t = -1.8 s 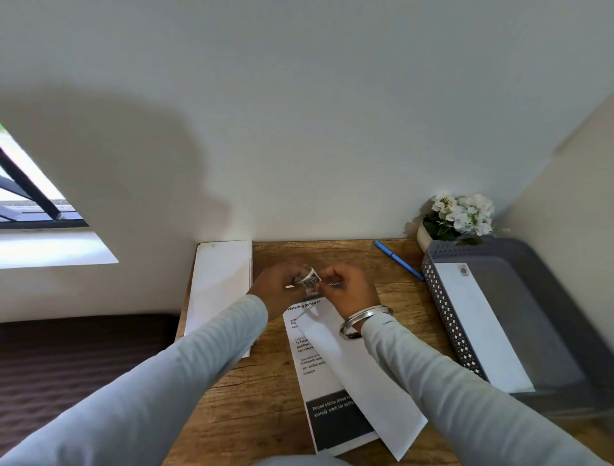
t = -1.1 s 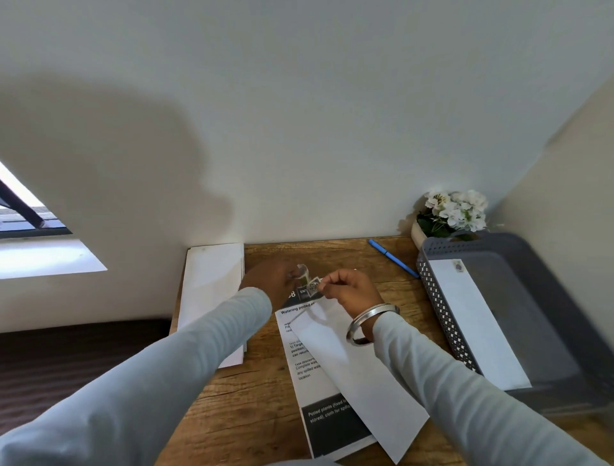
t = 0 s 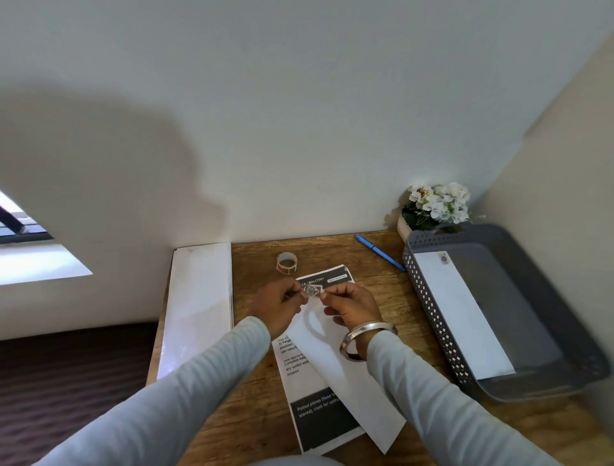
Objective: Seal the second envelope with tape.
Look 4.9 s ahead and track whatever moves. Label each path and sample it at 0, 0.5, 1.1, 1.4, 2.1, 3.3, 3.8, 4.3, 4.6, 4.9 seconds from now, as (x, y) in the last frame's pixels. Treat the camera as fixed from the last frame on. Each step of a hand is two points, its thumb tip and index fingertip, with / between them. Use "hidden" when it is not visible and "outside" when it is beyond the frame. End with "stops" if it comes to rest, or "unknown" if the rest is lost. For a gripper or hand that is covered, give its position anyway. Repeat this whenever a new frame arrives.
stamp-like piece of tape: (314, 289) (325, 305) (321, 294) (320, 294) (320, 294) (323, 294) (319, 301) stops
left hand: (304, 296)/(305, 299) (317, 302)/(318, 305) (306, 295)/(318, 285) (308, 300)/(318, 288) (314, 300)/(319, 289) (321, 295)/(320, 292) (310, 293)/(314, 291) (308, 305)/(316, 292) (306, 308)/(309, 294) (305, 308)/(307, 297)
right hand: (321, 297)/(325, 292) (333, 310)/(336, 296) (322, 298)/(330, 295) (316, 296)/(322, 288) (315, 296)/(322, 289) (320, 296)/(328, 302) (328, 301)/(331, 303) (327, 308)/(321, 303) (327, 320)/(319, 306) (326, 323)/(314, 298)

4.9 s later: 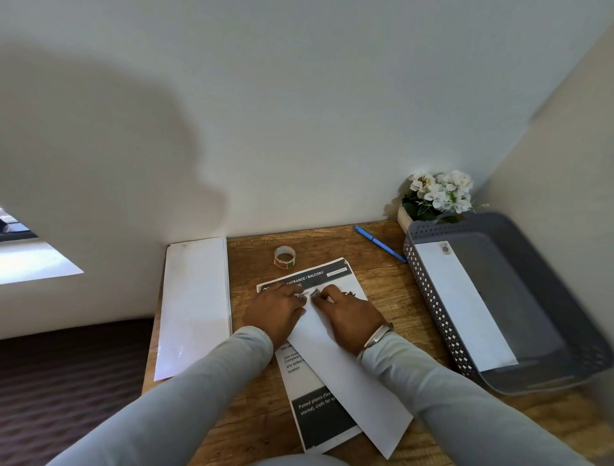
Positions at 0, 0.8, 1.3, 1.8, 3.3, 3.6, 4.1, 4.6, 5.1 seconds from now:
right hand: (326, 318)/(314, 293) (329, 315)/(318, 297) (327, 317)/(314, 289) (331, 317)/(320, 290) (339, 319)/(329, 301) (337, 322)/(325, 295) (332, 319)/(312, 289) (330, 321)/(318, 288) (334, 324)/(321, 307)

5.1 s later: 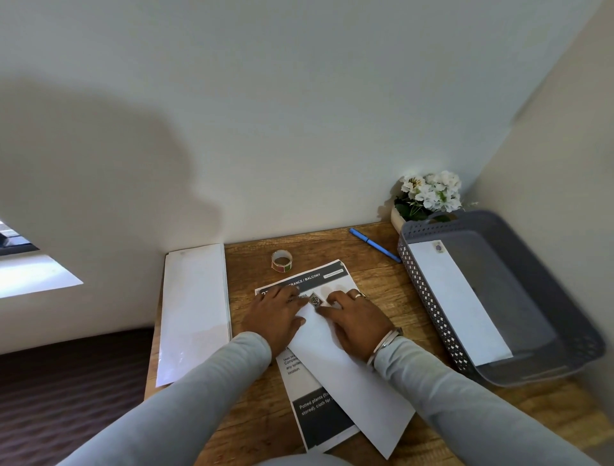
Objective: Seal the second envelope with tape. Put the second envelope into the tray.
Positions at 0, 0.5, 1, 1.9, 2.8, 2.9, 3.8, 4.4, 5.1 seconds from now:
stamp-like piece of tape: (316, 301) (315, 301) (315, 301) (317, 302) (380, 212) (398, 204) (446, 236) (440, 245) (440, 245)
long white envelope: (349, 371) (349, 371) (349, 371) (345, 372) (397, 292) (412, 285) (459, 294) stops
printed paper sheet with black bands: (305, 372) (305, 372) (305, 372) (305, 372) (305, 372) (305, 372) (305, 372) (305, 372) (324, 342)
left hand: (304, 314)/(305, 292) (305, 314)/(303, 294) (303, 315)/(307, 293) (307, 321)/(302, 308) (347, 237)/(335, 243) (363, 229)/(344, 237) (460, 298)/(438, 292) (468, 308)/(438, 303) (316, 318)/(295, 284)
right hand: (332, 325)/(319, 309) (329, 326)/(311, 291) (331, 325)/(317, 295) (329, 330)/(329, 293) (408, 276)/(410, 268) (426, 271)/(429, 263) (479, 285)/(476, 279) (461, 285)/(465, 275) (328, 312)/(325, 286)

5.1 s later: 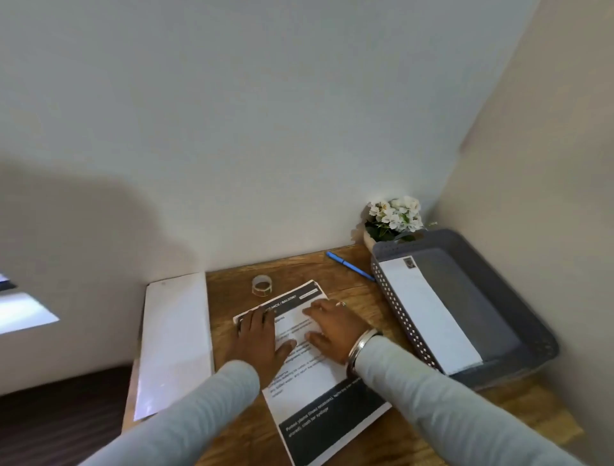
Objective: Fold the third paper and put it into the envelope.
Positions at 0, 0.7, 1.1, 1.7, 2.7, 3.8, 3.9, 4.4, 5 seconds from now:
printed paper sheet with black bands: (306, 363) (304, 371) (302, 370) (299, 364) (294, 368) (303, 369) (303, 370) (298, 355) (303, 359)
left hand: (296, 339)/(275, 307) (280, 370)/(256, 313) (277, 369)/(256, 309) (251, 309)/(249, 284) (278, 343)/(268, 310) (262, 341)/(257, 307) (263, 343)/(257, 311) (258, 317)/(259, 307) (261, 343)/(269, 332)
right hand: (307, 331)/(304, 306) (286, 329)/(292, 294) (303, 313)/(301, 280) (312, 294)/(305, 293) (284, 337)/(286, 305) (316, 325)/(306, 298) (315, 325)/(306, 302) (315, 303)/(306, 296) (318, 320)/(312, 320)

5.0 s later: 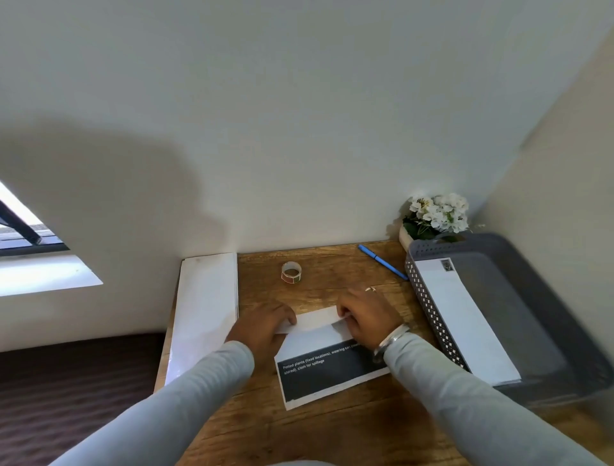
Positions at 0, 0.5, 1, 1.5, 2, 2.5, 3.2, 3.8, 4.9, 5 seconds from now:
printed paper sheet with black bands: (326, 350) (321, 347) (324, 345) (325, 344) (323, 345) (320, 345) (321, 346) (324, 347) (315, 323) (315, 321)
left hand: (287, 329)/(295, 319) (306, 335)/(301, 305) (307, 339)/(295, 304) (302, 332)/(294, 302) (278, 341)/(266, 311) (287, 339)/(272, 310) (285, 338)/(274, 306) (298, 346)/(284, 308) (290, 328)/(293, 318) (298, 339)/(294, 327)
right hand: (346, 314)/(340, 313) (320, 331)/(321, 309) (338, 320)/(344, 290) (341, 319)/(345, 289) (294, 339)/(293, 307) (338, 320)/(335, 291) (335, 322)/(335, 292) (331, 325)/(331, 295) (339, 318)/(333, 309) (335, 332)/(333, 313)

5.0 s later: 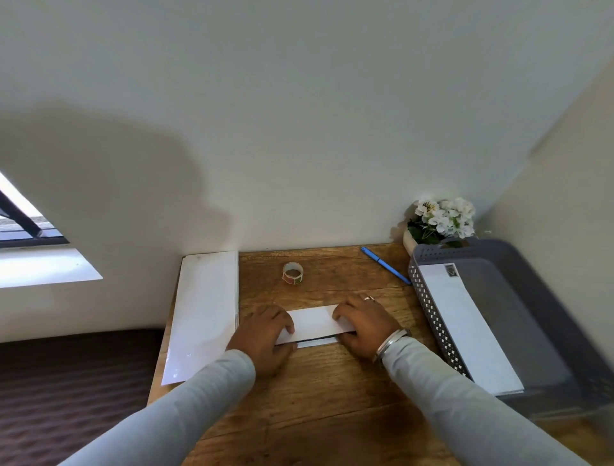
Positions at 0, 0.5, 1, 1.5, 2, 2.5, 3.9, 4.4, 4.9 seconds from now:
printed paper sheet with black bands: (316, 324) (315, 325) (313, 326) (319, 324) (314, 326) (313, 326) (320, 328) (321, 319) (308, 312)
left hand: (298, 342)/(294, 328) (297, 334)/(290, 307) (299, 337)/(289, 308) (320, 332)/(310, 303) (290, 343)/(279, 309) (288, 345)/(277, 309) (299, 347)/(291, 316) (297, 302)/(301, 298) (292, 284)/(293, 280)
right hand: (335, 335)/(334, 315) (339, 324)/(337, 302) (315, 336)/(311, 309) (341, 322)/(349, 297) (337, 327)/(350, 300) (301, 341)/(304, 313) (333, 332)/(350, 297) (309, 302)/(309, 291) (313, 291)/(310, 299)

